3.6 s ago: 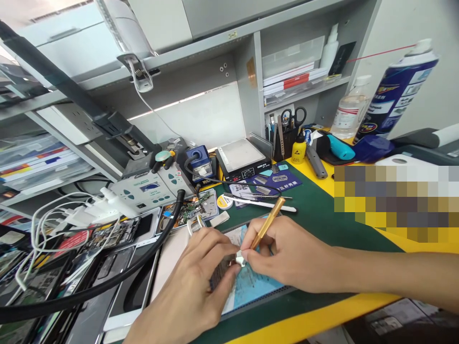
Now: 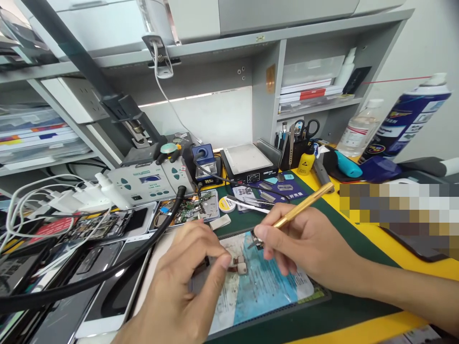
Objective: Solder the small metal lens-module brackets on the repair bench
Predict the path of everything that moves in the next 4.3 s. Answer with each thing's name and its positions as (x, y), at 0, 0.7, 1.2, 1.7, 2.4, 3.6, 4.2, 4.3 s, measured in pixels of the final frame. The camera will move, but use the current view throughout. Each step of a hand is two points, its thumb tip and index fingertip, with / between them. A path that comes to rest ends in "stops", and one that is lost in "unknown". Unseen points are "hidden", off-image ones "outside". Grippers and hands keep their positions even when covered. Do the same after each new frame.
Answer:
gold-handled craft knife: (293, 213) (280, 235) (282, 237) (282, 238) (281, 237) (284, 241) stops
dark camera bracket with lenses: (203, 272) (225, 280) (225, 282) (225, 282) (228, 280) stops
left hand: (221, 258)/(232, 270) (233, 271)/(248, 259) (235, 267)/(245, 265) (237, 268)/(247, 266) stops
right hand: (249, 240)/(263, 240) (255, 268)/(260, 264) (254, 269)/(261, 267) (255, 268)/(260, 267) (256, 269)/(254, 262) (261, 270)/(260, 268) stops

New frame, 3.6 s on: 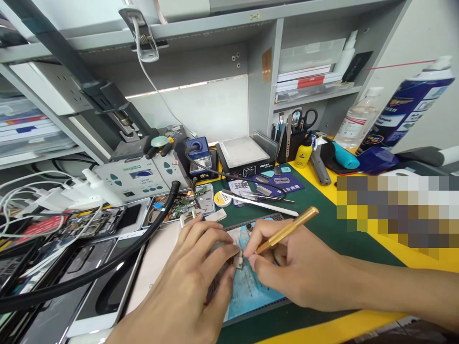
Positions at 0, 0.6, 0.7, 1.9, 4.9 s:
gold-handled craft knife: (280, 235) (280, 237) (281, 236) (294, 212) (290, 228)
dark camera bracket with lenses: (222, 274) (222, 275) (222, 275) (191, 258) (220, 268)
left hand: (229, 266)/(246, 256) (229, 266)/(243, 260) (229, 266)/(244, 258) (178, 269)/(185, 257) (209, 271)/(213, 277)
right hand: (256, 265)/(254, 263) (254, 266)/(253, 266) (255, 268)/(253, 266) (255, 241)/(266, 241) (257, 246)/(253, 247)

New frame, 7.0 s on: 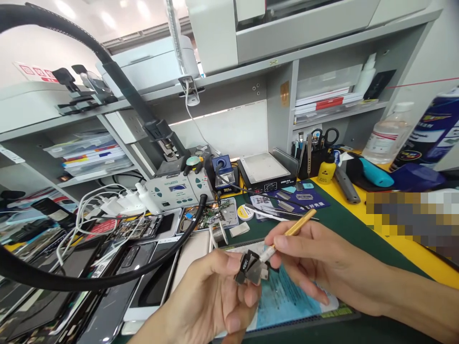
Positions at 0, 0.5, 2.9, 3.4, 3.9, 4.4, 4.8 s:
gold-handled craft knife: (287, 235) (285, 235) (306, 227) (326, 219) (299, 224) (296, 223) (299, 219)
dark camera bracket with lenses: (251, 269) (252, 268) hidden (257, 257) (255, 257) (256, 258) (260, 262)
left hand: (238, 261)/(261, 276) (237, 261)/(257, 285) unknown
right hand: (269, 236)/(271, 257) (269, 230)/(267, 246) (283, 238)/(289, 243) (289, 229)/(299, 235) (274, 241)/(279, 239) (278, 236)/(280, 236) (280, 236)/(282, 231)

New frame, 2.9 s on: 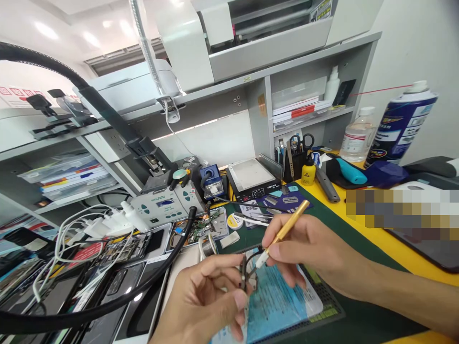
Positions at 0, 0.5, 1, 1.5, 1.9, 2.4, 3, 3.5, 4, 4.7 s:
gold-handled craft knife: (281, 234) (299, 224) (277, 232) (275, 231) (277, 226) (276, 227) (311, 278) (309, 283) (300, 274) (301, 258)
right hand: (260, 248)/(268, 251) (267, 237)/(278, 242) (254, 251)/(261, 247) (257, 246)/(262, 244) (260, 245)/(263, 240) (258, 242)/(264, 240) (276, 270)/(264, 273) (276, 273)/(265, 277) (278, 277)/(266, 285) (271, 259)/(268, 266)

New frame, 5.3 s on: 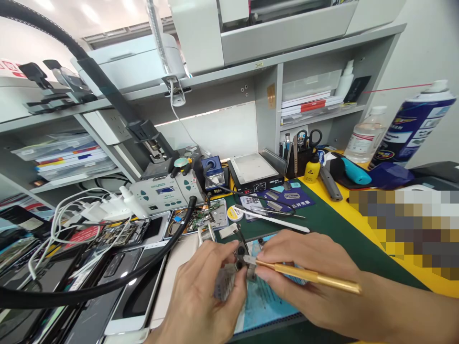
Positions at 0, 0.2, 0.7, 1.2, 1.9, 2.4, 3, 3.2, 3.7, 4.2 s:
gold-handled craft knife: (301, 273) (303, 275) (318, 247) (307, 230) (305, 233) (303, 234) (304, 237) (305, 237) (296, 223) (294, 221)
dark camera bracket with lenses: (241, 255) (241, 256) (222, 243) (214, 258) (206, 264) (207, 263) (207, 264) (208, 262) stops
left hand: (236, 270)/(242, 247) (237, 269)/(243, 246) (221, 252)/(220, 238) (213, 265)/(210, 256) (200, 275)/(203, 260) (203, 273)/(210, 262) (203, 271)/(207, 262) (205, 270)/(209, 260) (205, 269)/(207, 261) (201, 266)/(203, 257)
right hand: (264, 268)/(261, 275) (265, 267)/(263, 272) (273, 243)/(272, 249) (273, 231)/(271, 238) (271, 235)/(270, 243) (269, 235)/(268, 242) (259, 237)/(261, 236) (271, 238)/(268, 245) (267, 232)/(273, 241) (267, 230)/(276, 240)

